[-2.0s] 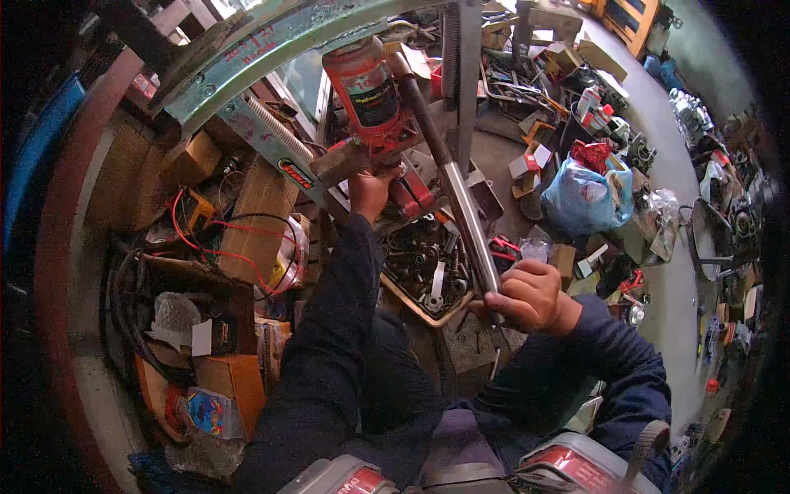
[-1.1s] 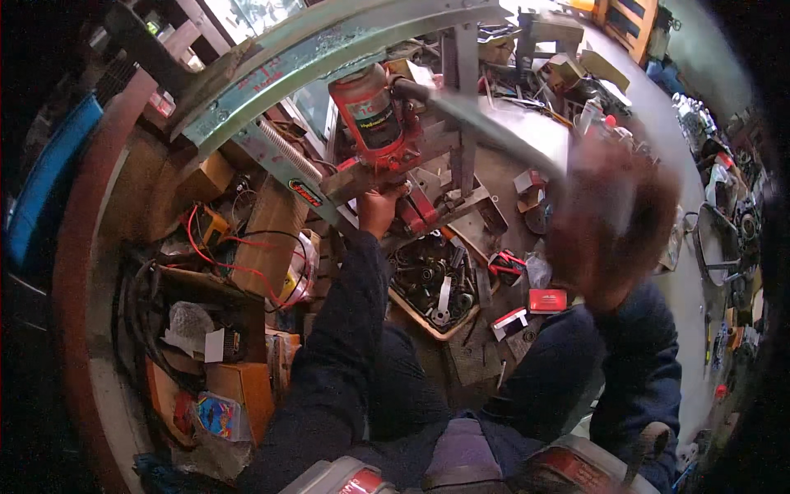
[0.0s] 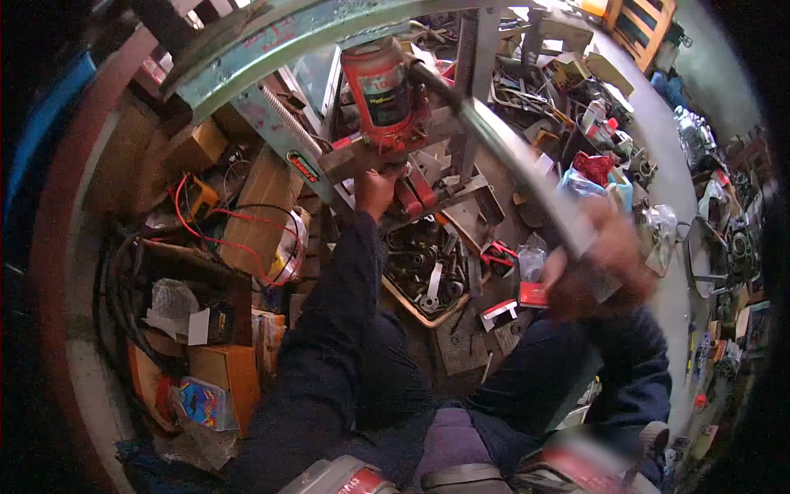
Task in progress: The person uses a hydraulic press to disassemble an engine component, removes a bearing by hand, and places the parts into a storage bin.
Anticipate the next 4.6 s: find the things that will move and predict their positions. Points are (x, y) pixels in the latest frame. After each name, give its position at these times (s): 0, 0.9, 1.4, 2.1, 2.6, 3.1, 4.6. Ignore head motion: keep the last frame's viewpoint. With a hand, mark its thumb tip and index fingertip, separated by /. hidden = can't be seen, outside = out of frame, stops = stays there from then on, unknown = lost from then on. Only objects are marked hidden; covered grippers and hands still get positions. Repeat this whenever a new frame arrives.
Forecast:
steel jack pump handle: (515, 158) (516, 5) (541, 31) (511, 129) (524, 106) (523, 78) (528, 80)
right hand: (555, 242)/(555, 230) (601, 122)/(622, 75) (612, 123)/(619, 73) (560, 219)/(583, 181) (564, 187)/(600, 147) (596, 129)/(606, 85) (590, 161)/(611, 120)

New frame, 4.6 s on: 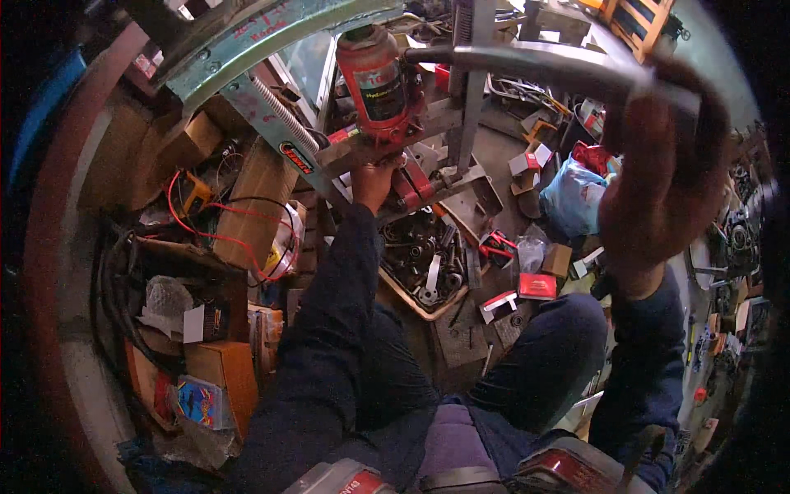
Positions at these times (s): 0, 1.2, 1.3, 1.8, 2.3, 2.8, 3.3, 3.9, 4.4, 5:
steel jack pump handle: (537, 62) (485, 175) (467, 194) (461, 190) (481, 185) (518, 136) (449, 167) (467, 163) (468, 135) outside
left hand: (401, 156)/(396, 147) (403, 156)/(396, 144) (410, 155)/(402, 142) (406, 156)/(400, 145) (413, 157)/(401, 145) (357, 148)/(350, 145) (294, 64)/(289, 82) (291, 66)/(286, 79) (310, 77)/(297, 88) (287, 70)/(277, 79)
right hand: (603, 147)/(624, 106) (513, 268)/(507, 249) (500, 299)/(485, 283) (492, 295)/(477, 278) (498, 292)/(498, 258) (559, 203)/(577, 154) (504, 327)/(519, 304) (551, 201)/(557, 223) (519, 178)/(532, 174) (509, 10)/outside

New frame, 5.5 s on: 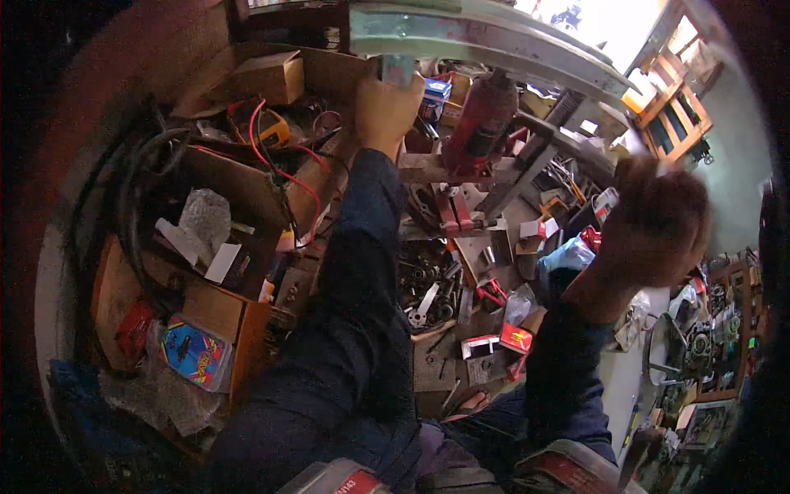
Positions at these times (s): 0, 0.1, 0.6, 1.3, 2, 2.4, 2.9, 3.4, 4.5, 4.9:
steel jack pump handle: (578, 148) (583, 125) (587, 134) (543, 200) (571, 144) (602, 125) (589, 160) (547, 213) (536, 238) (536, 238)
left hand: (423, 79)/(401, 70) (415, 82)/(394, 74) (413, 84)/(398, 78) (416, 77)/(393, 72) (420, 80)/(394, 86) (422, 73)/(404, 76) (406, 86)/(387, 94) (434, 203)/(420, 181) (441, 191)/(423, 188) (423, 187)/(414, 179)
right hand: (651, 184)/(655, 167) (642, 131)/(653, 126) (624, 169)/(637, 170) (566, 233)/(580, 224) (598, 183)/(611, 176) (654, 162)/(659, 134) (619, 200)/(624, 180) (552, 268)/(559, 254) (538, 257)/(553, 226) (466, 242)/(470, 225)

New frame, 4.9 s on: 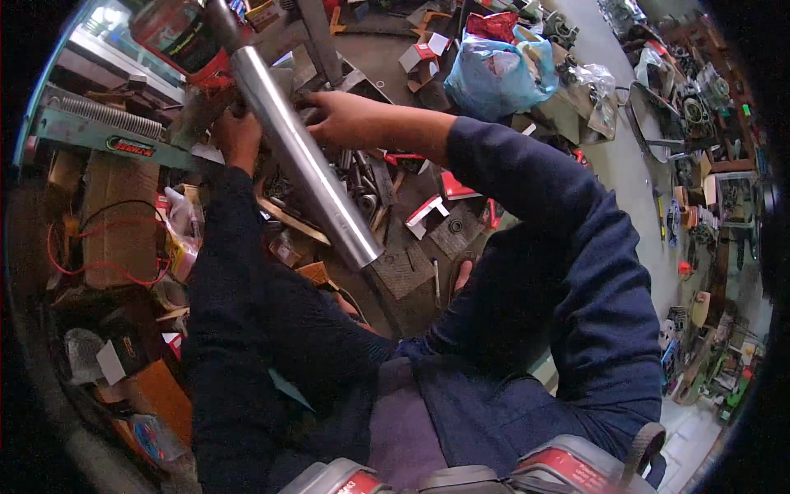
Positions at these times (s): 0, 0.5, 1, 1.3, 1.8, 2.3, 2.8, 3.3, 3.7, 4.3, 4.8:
red bearing separator clamp: (257, 123) (257, 123) (257, 123) (257, 123) (257, 123) (257, 123) (257, 123) (265, 103) (265, 103) (338, 221) (345, 227)
round metal flange with holes: hidden hidden hidden hidden hidden hidden (282, 93) (275, 95) (270, 96) (261, 99) (247, 130)
left hand: (247, 111)/(238, 111) (247, 108)/(244, 100) (216, 117)/(234, 112) (233, 110)/(241, 106) (245, 111)/(244, 103) (266, 109)/(255, 90) (285, 105)/(267, 83) (246, 91)/(249, 96) (231, 95)/(230, 101) (255, 101)/(252, 97) (228, 115)/(248, 114)
right hand: (289, 138)/(294, 113) (226, 112)/(229, 88) (249, 91)/(256, 77) (267, 64)/(261, 85) (255, 71)/(261, 70) (218, 72)/(205, 89) (277, 56)/(284, 71) (270, 136)/(320, 79) (272, 128)/(305, 90) (379, 228)/(369, 202) (246, 53)/(246, 42)

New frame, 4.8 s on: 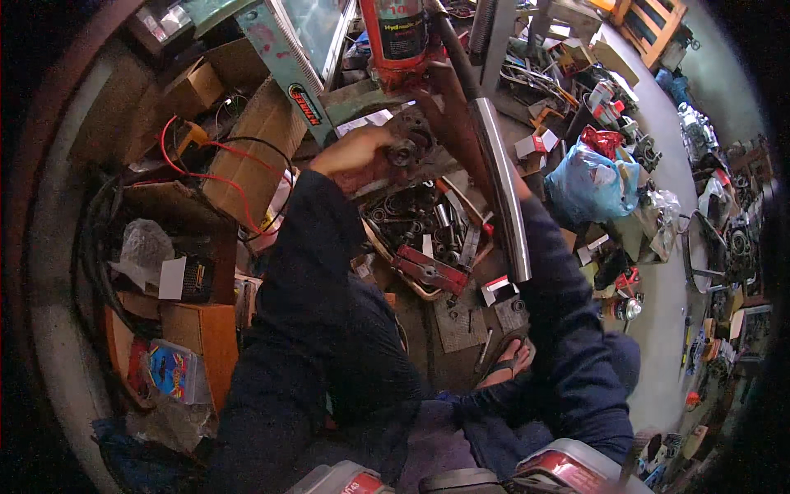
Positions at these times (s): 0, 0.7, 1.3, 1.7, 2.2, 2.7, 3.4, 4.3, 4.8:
round metal flange with holes: (400, 152) (415, 159) (551, 173) (566, 275) hidden hidden hidden hidden hidden
short steel camshaft with bearing: hidden hidden hidden hidden hidden hidden (482, 167) (465, 192) (487, 244)
left hand: (402, 132)/(417, 140) (414, 182)/(427, 143) (534, 197)/(535, 167) (449, 264)/(465, 233) (443, 261)/(435, 238) (395, 244)/(379, 237) (457, 202)/(454, 191) (464, 190)/(467, 190) (466, 244)/(459, 244)
right hand: (433, 90)/(434, 81) (395, 84)/(403, 82) (553, 181)/(545, 182) (559, 282)/(559, 270) (520, 246)/(523, 236) (543, 265)/(541, 255) (543, 284)/(548, 267) (555, 313)/(556, 304) (531, 303)/(526, 291)

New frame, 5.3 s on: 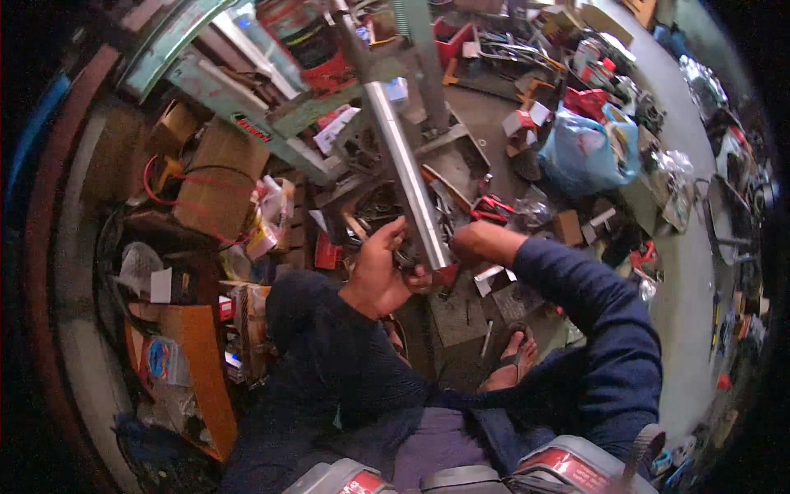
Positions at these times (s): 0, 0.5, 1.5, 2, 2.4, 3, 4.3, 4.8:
red bearing separator clamp: (444, 269) (426, 274) (476, 238) (462, 235) (454, 256) (451, 258) (459, 228) (458, 230)
short steel camshaft with bearing: (406, 253) (350, 224) (422, 279) (454, 247) (452, 255) hidden (461, 236) (460, 234)
left hand: (399, 224)/(422, 232) (342, 212)/(365, 220) (413, 253)/(417, 258) (398, 213)/(439, 217) (412, 216)/(439, 214) (459, 273)/(462, 238) (437, 219)/(451, 213) (447, 219)/(458, 218)
right hand: (460, 259)/(461, 253) (429, 259)/(432, 258) (497, 255)/(503, 237) (483, 246)/(489, 249) (471, 255)/(476, 264) (481, 257)/(487, 255) (485, 233)/(487, 231) (479, 230)/(480, 231)

